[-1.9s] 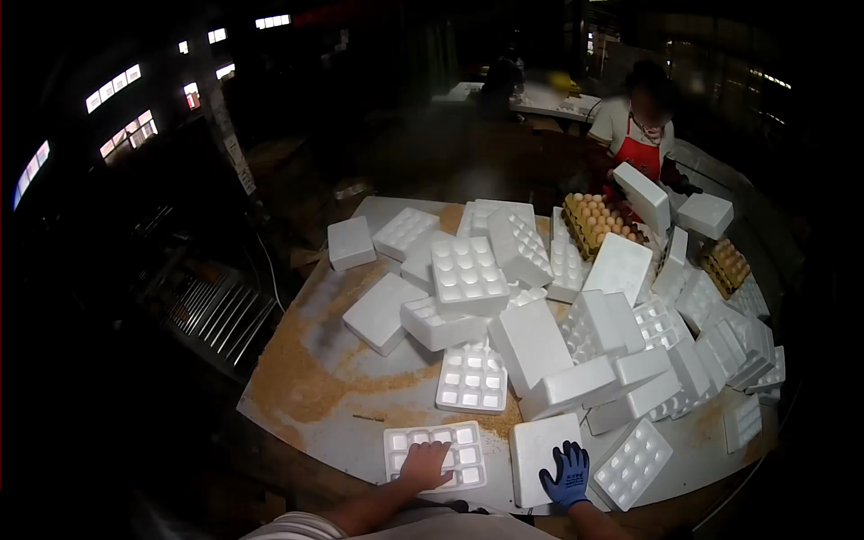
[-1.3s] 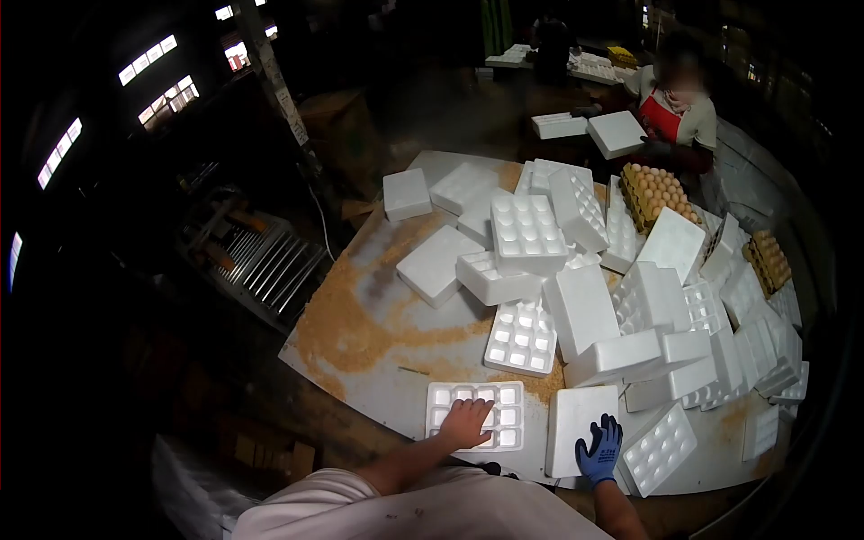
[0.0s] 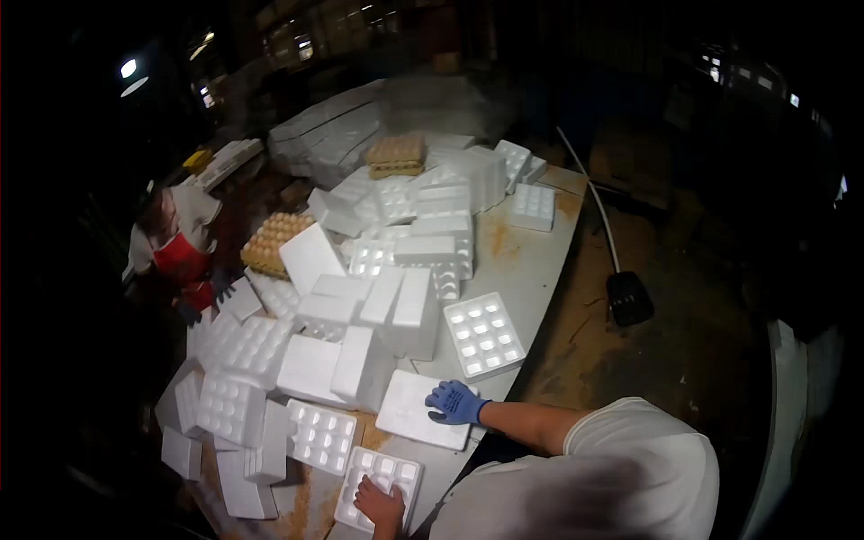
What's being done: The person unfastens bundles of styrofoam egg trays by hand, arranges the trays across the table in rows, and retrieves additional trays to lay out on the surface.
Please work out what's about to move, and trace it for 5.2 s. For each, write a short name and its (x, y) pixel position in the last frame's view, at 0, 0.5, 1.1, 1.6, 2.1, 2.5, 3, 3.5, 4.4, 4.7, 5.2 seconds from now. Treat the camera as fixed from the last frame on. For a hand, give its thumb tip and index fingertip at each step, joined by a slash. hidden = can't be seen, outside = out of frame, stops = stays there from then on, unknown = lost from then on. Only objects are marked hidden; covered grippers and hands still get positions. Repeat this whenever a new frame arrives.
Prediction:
white foam egg tray: (378, 491) (378, 491) (377, 486) (394, 489) (406, 497) (405, 496) (410, 512) (362, 539) outside (349, 520) outside
left hand: (396, 489)/(364, 478) (399, 481)/(365, 474) (396, 478)/(366, 472) (411, 478)/(378, 480) (420, 482)/(389, 489) (420, 481)/(389, 489) (418, 496)/(386, 507) (361, 532)/(336, 539) outside (351, 513)/(324, 512) outside
right hand: (433, 413)/(435, 405) (432, 411)/(420, 391) (434, 418)/(423, 394) (435, 422)/(431, 404) (436, 421)/(427, 402) (435, 422)/(417, 396) (430, 420)/(412, 399) (428, 423)/(410, 407) (422, 424)/(406, 405) stops

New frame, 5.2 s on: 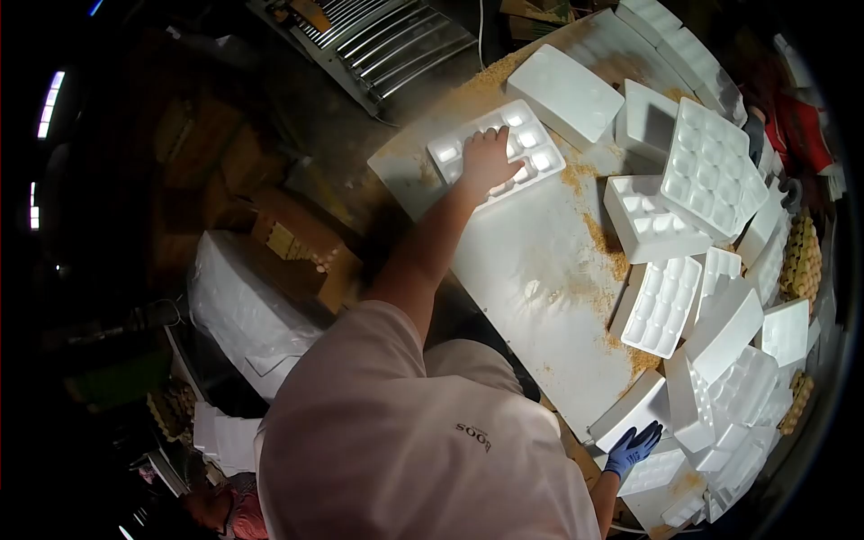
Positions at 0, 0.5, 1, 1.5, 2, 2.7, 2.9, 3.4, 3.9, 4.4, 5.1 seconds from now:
white foam egg tray: (495, 155) (469, 102) (459, 153) (422, 146) stops
white foam egg tray: (630, 414) (630, 414) (630, 414) (630, 414) (630, 414) (632, 409) (672, 397) (493, 256) (498, 246) (480, 224) (473, 213)
white foam egg tray: (653, 468) (653, 468) (653, 468) (653, 468) (653, 468) (634, 460) (625, 447) (628, 446) (638, 449) (628, 451) (630, 448)
left hand: (520, 165)/(503, 128) (496, 106)/(472, 79) (480, 164)/(461, 130) (448, 152)/(423, 118) (598, 360)/(601, 333) (646, 440)/(651, 417) (654, 479)/(670, 452) (520, 306)/(526, 291) (482, 260)/(470, 232) (424, 214)/(415, 187) (416, 218)/(411, 200)
right hand: (636, 426)/(658, 422) (638, 426)/(660, 422) (637, 427)/(658, 423) (637, 429)/(659, 425) (639, 428)/(664, 434) (644, 455)/(664, 455) (637, 454)/(653, 461) (635, 451)/(651, 458) (637, 448)/(652, 453) (638, 452)/(652, 458) (632, 455)/(639, 452)

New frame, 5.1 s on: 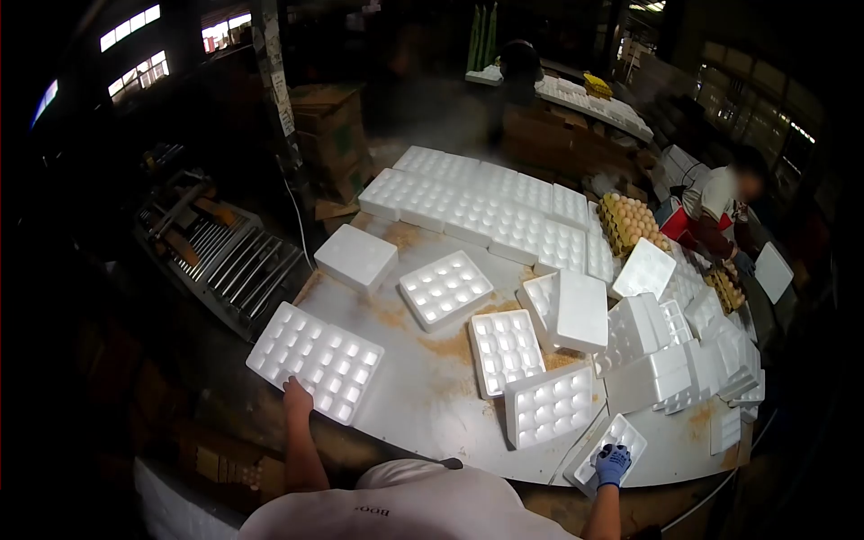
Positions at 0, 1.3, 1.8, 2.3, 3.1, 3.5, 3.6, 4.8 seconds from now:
white foam egg tray: (606, 455) (403, 399) stops
white foam egg tray: (551, 405) (551, 405) (553, 402) (549, 400) (507, 437) (491, 430) (483, 424) (474, 418)
white foam egg tray: (649, 391) (649, 391) (649, 391) (649, 391) (649, 391) (649, 391) (649, 391) (651, 413)
left hand: (301, 392)/(294, 381) (304, 387)/(296, 381) (303, 386)/(292, 379) (299, 381)/(284, 379) (444, 453)/(446, 431) (427, 452)/(428, 435) (424, 449)/(427, 436) (603, 428)/(610, 381)
right hand: (602, 454)/(607, 448) (379, 388)/(393, 385) (545, 420)/(576, 398) (534, 421)/(561, 401) (532, 450)/(524, 430) (503, 442)/(500, 418) (491, 445)/(490, 415) (639, 429)/(660, 415)

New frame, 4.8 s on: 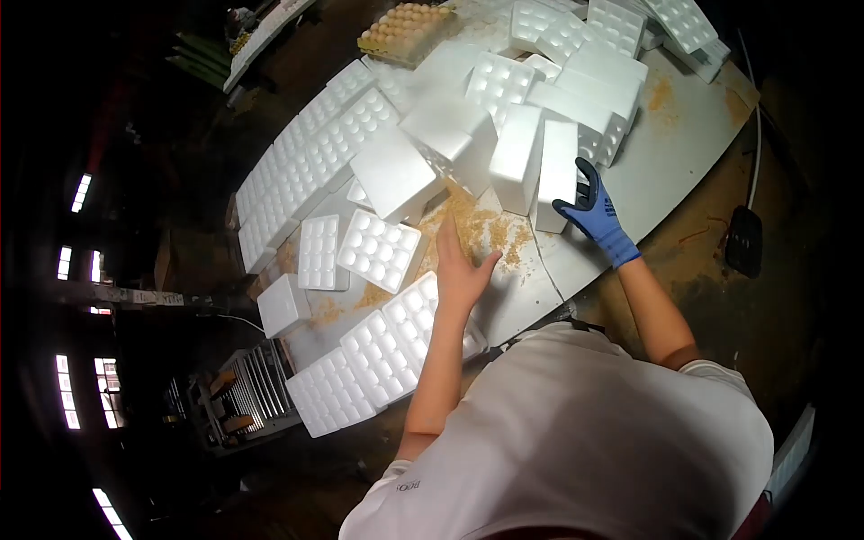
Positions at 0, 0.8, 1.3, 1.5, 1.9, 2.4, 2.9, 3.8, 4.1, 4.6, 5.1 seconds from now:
white foam egg tray: (517, 157) (508, 259) (448, 299) (390, 322) (472, 307) (506, 272) (518, 270) hidden hidden hidden (505, 277)
white foam egg tray: (556, 175) (576, 186) (578, 195) (580, 221) (573, 217) (583, 220) (583, 220) (583, 220) (583, 220) (583, 220) (574, 235)
white foam egg tray: (574, 115) (574, 115) (574, 115) (574, 115) (655, 236) hidden hidden hidden hidden (641, 276) (675, 236)
left hand: (497, 254)/(449, 213) (518, 316)/(526, 297) (470, 359)/(440, 356) (429, 377)/(382, 387) (479, 373)/(450, 370) (522, 330)/(521, 319) (548, 307)/(530, 283) (590, 257)/(571, 229) (590, 256)/(577, 233) (605, 262)/(599, 239) (603, 284)/(589, 263)
right hand: (555, 206)/(575, 163) (631, 208)/(628, 179) (585, 223)/(563, 193) (587, 233)/(573, 207) (584, 239)/(590, 209) (629, 242)/(627, 246) (638, 276)/(642, 274) (574, 300)/(588, 295) (555, 276)/(574, 267) (634, 292)/(639, 294) (704, 280)/(716, 254)

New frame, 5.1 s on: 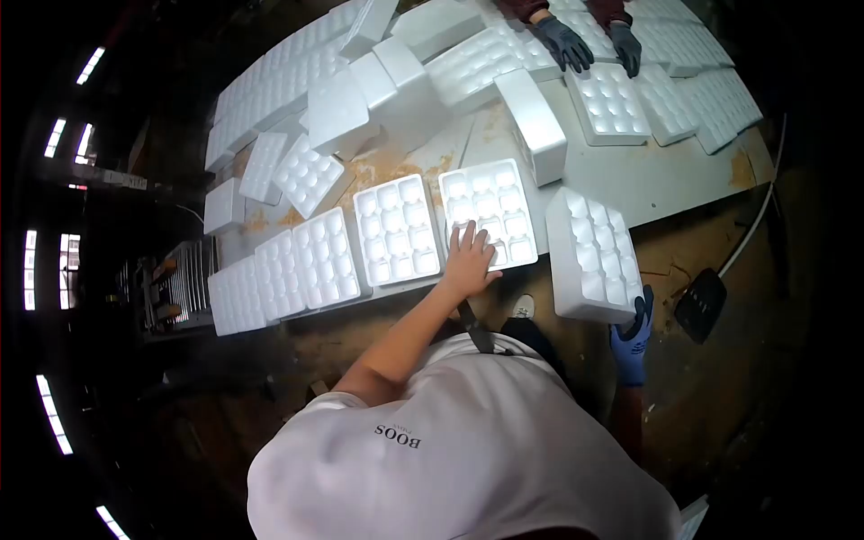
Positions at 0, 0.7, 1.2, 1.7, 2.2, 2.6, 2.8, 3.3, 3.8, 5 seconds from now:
white foam egg tray: (487, 216) (462, 214) stops
white foam egg tray: (594, 256) (539, 167) (537, 190) stops
white foam egg tray: (377, 94) (377, 94) (377, 94) (377, 94) (377, 94) (377, 94) (377, 94) (383, 103) (359, 133) (629, 172)
white foam egg tray: (408, 78) (408, 78) (408, 78) (408, 78) (408, 78) (408, 78) (408, 78) (379, 63) (407, 60) (656, 184)
left hand: (499, 276)/(491, 249) (457, 266)/(431, 238) (450, 261)/(432, 238) (532, 258)/(537, 225) (499, 241)/(491, 217) (380, 312)/(363, 302) (365, 306)/(348, 299) (399, 102)/(357, 88) (391, 192)/(325, 178) (601, 240)/(639, 219)
right hand: (614, 319)/(637, 297) (573, 221)/(594, 188) (577, 243)/(576, 207) (586, 172)/(597, 138) (415, 128)/(427, 76) (337, 88)/(357, 34) (341, 93)/(365, 45) (385, 76)/(387, 62) (447, 98)/(463, 50) (654, 231)/(660, 212)

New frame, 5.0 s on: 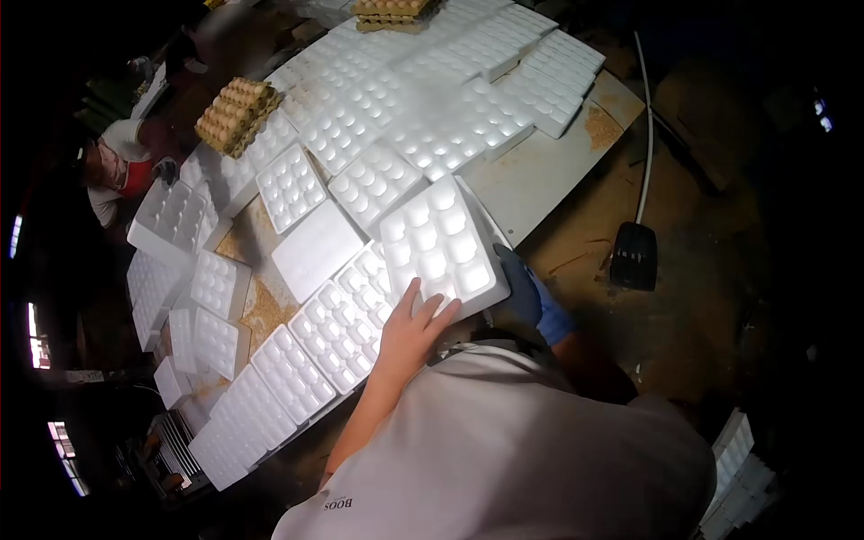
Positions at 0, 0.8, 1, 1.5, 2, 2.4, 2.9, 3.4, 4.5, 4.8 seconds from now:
white foam egg tray: (333, 337) (333, 337) (333, 337) (333, 337) (333, 337) (333, 337) (333, 337) (308, 364) (313, 359) (307, 356)
white foam egg tray: (374, 290) (374, 290) (374, 290) (374, 290) (374, 290) (374, 290) (374, 290) (307, 349) stops
white foam egg tray: (439, 250) (454, 234) (457, 238) (454, 247) stops
white foam egg tray: (486, 229) (515, 174) (520, 171) (462, 225) (544, 190) (513, 195) (510, 191) stops
left hand: (434, 330)/(455, 301) (463, 308)/(447, 281) (462, 305)/(450, 292) (466, 307)/(454, 302) (476, 319)/(462, 308) (464, 306)/(449, 294) (467, 312)/(449, 292) (345, 343)/(305, 349) (325, 365)/(299, 365) (323, 366)/(298, 366)
right hand: (500, 277)/(502, 252) (551, 164)/(538, 155) (557, 165)/(544, 154) (505, 200)/(484, 193) (583, 199)/(573, 195) (547, 192)/(543, 180) (541, 197)/(537, 183) (530, 189)/(540, 163) (452, 242)/(466, 206) (452, 239)/(463, 204)

